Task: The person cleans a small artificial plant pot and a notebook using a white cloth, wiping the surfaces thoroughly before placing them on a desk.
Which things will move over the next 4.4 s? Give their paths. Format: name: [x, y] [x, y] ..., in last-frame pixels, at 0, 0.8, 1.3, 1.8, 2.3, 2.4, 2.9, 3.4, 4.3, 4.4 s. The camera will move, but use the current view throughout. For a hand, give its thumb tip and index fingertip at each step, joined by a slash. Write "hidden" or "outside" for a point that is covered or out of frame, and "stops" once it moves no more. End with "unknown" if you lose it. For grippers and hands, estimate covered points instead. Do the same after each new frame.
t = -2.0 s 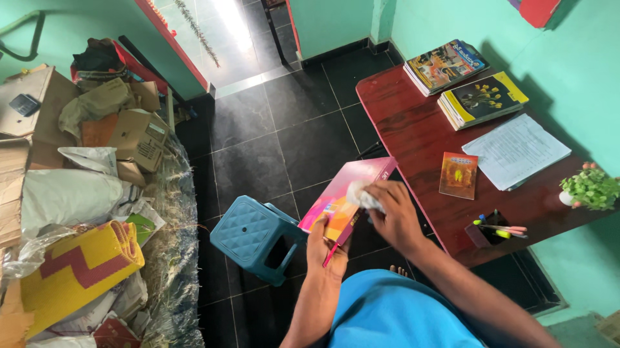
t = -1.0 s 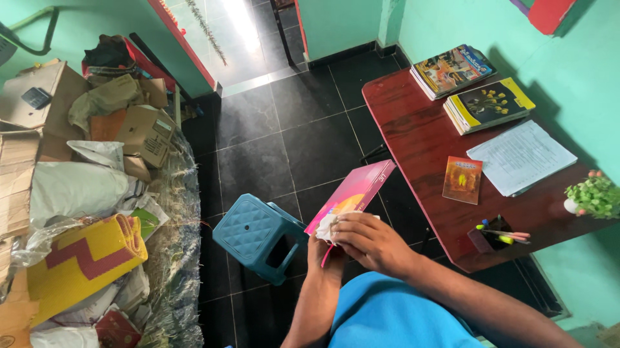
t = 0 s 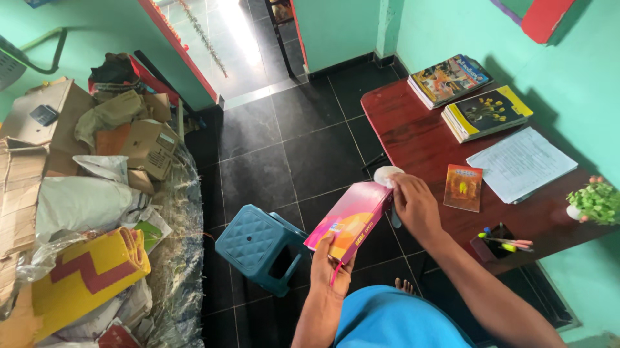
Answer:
pink patterned notebook: [349, 218] [351, 211] [342, 225] [345, 221] [341, 216] [342, 217] [348, 211] [365, 209] [355, 247] [357, 252]
white cloth: [387, 177] [355, 215] [380, 196] [375, 209] [375, 205] [375, 201] [393, 206] [414, 208] [404, 211] [401, 211]
left hand: [329, 234]/[337, 232] [324, 234]/[337, 228] [331, 234]/[335, 231] [331, 231]/[335, 227] [335, 230]/[336, 224] [335, 232]/[336, 223] [337, 242]/[337, 227] [347, 242]/[347, 229] [360, 250]/[377, 250] [362, 242]/[373, 255]
right hand: [395, 186]/[394, 177] [349, 235]/[345, 228] [381, 200]/[378, 197] [361, 231]/[351, 219] [367, 220]/[360, 209] [372, 214]/[366, 202] [393, 194]/[394, 179] [412, 183]/[407, 188] [400, 212]/[396, 201] [408, 205]/[391, 193]

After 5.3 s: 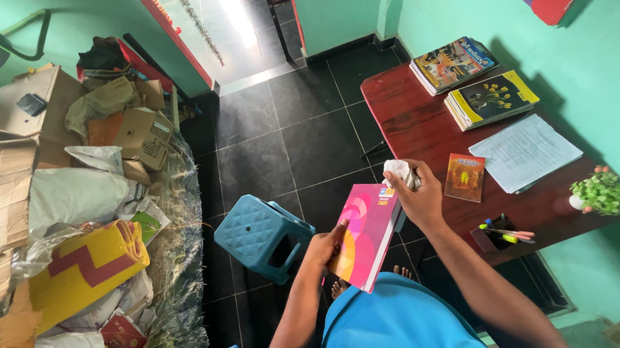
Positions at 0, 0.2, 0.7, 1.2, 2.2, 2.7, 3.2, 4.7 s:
pink patterned notebook: [365, 234] [361, 228] [355, 206] [343, 197] [350, 203] [343, 202] [328, 197] [368, 227]
white cloth: [400, 175] [403, 173] [387, 178] [383, 197] [388, 193] [388, 192] [404, 209] [384, 176]
left hand: [345, 222]/[345, 245] [341, 217]/[339, 237] [332, 207]/[340, 222] [325, 214]/[330, 211] [334, 221]/[333, 213] [329, 220]/[329, 212] [320, 214]/[316, 206] [362, 234]/[356, 219]
right hand: [387, 175]/[397, 166] [391, 173]/[402, 166] [376, 194]/[380, 169] [374, 215]/[377, 193] [381, 203]/[378, 183] [380, 198]/[386, 180] [394, 196]/[397, 189] [358, 196]/[353, 185]

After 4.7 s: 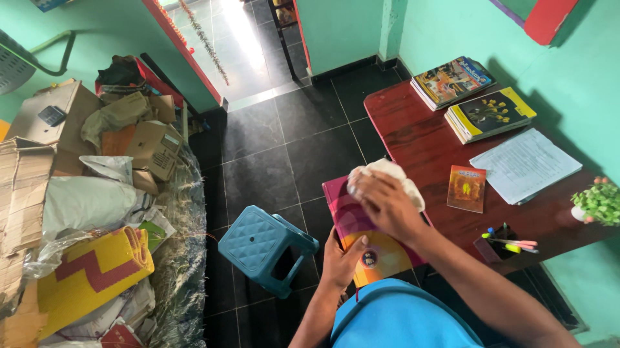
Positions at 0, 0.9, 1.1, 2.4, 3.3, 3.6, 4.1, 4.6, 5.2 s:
pink patterned notebook: [370, 230] [374, 223] [377, 226] [378, 229] [369, 225] [365, 222] [353, 221] [344, 219] [334, 217]
white cloth: [385, 180] [370, 195] [371, 191] [349, 188] [351, 211] [352, 211] [354, 226] [361, 234] [357, 234]
left hand: [364, 237]/[359, 223] [367, 242]/[360, 222] [369, 242]/[362, 225] [369, 244]/[362, 230] [359, 244]/[345, 220] [356, 250]/[341, 220] [312, 235]/[326, 230] [314, 228]/[323, 223] [305, 224]/[312, 218]
right hand: [360, 200]/[355, 189] [346, 208]/[340, 197] [349, 198]/[344, 188] [341, 194]/[342, 180] [332, 221]/[328, 213] [331, 230]/[326, 218] [334, 257]/[325, 243] [346, 272]/[335, 261] [342, 271]/[334, 259]

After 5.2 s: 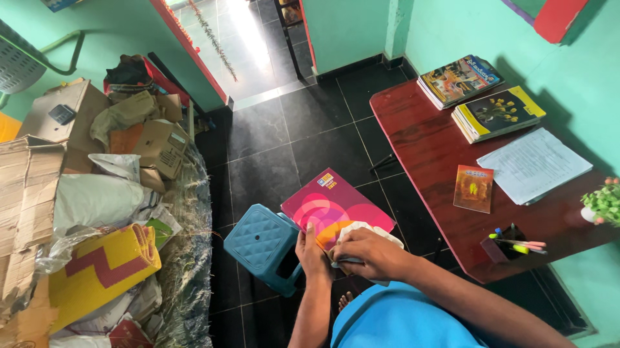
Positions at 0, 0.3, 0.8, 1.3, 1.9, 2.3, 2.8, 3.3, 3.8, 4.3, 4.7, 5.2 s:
pink patterned notebook: [337, 217] [343, 220] [340, 226] [326, 225] [293, 220] [296, 183] [269, 121] [255, 95] [213, 82] [184, 74] [184, 63] [181, 67]
white cloth: [360, 235] [361, 233] [366, 241] [356, 243] [286, 197] [262, 168] [257, 80] [221, 68] [190, 59] [182, 40] [185, 30] [181, 31]
left hand: [308, 224]/[315, 218] [314, 226]/[321, 222] [313, 233]/[320, 229] [296, 231]/[307, 227] [272, 225]/[279, 216] [277, 192]/[276, 183] [257, 129]/[257, 124] [250, 109]/[244, 102] [206, 95]/[202, 90] [174, 83]/[173, 80] [167, 73]/[171, 70] [163, 73]/[169, 74]
right hand: [345, 271]/[337, 259] [341, 263]/[333, 251] [346, 274]/[338, 266] [343, 274]/[333, 269] [278, 202]/[272, 195] [257, 173]/[249, 165] [251, 80]/[249, 73] [220, 75]/[217, 67] [196, 75]/[183, 62] [190, 50]/[178, 36] [184, 33]/[180, 27] [175, 34]/[174, 34]

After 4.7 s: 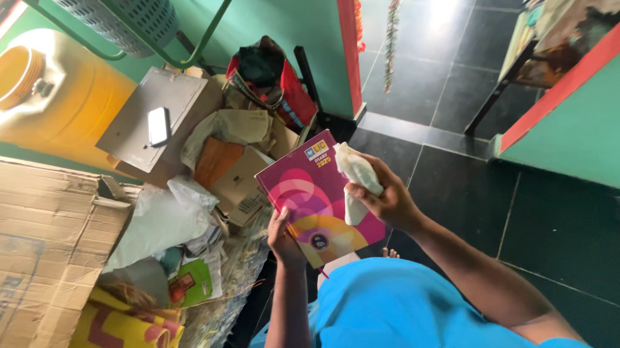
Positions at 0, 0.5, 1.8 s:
pink patterned notebook: [320, 200] [314, 166] [334, 128]
white cloth: [356, 176] [347, 139] [333, 146]
left hand: [283, 211]/[291, 203] [281, 167]/[289, 169] [337, 159]/[340, 143]
right hand: [351, 189]/[350, 157] [335, 148]/[335, 129] [329, 160]/[336, 118]

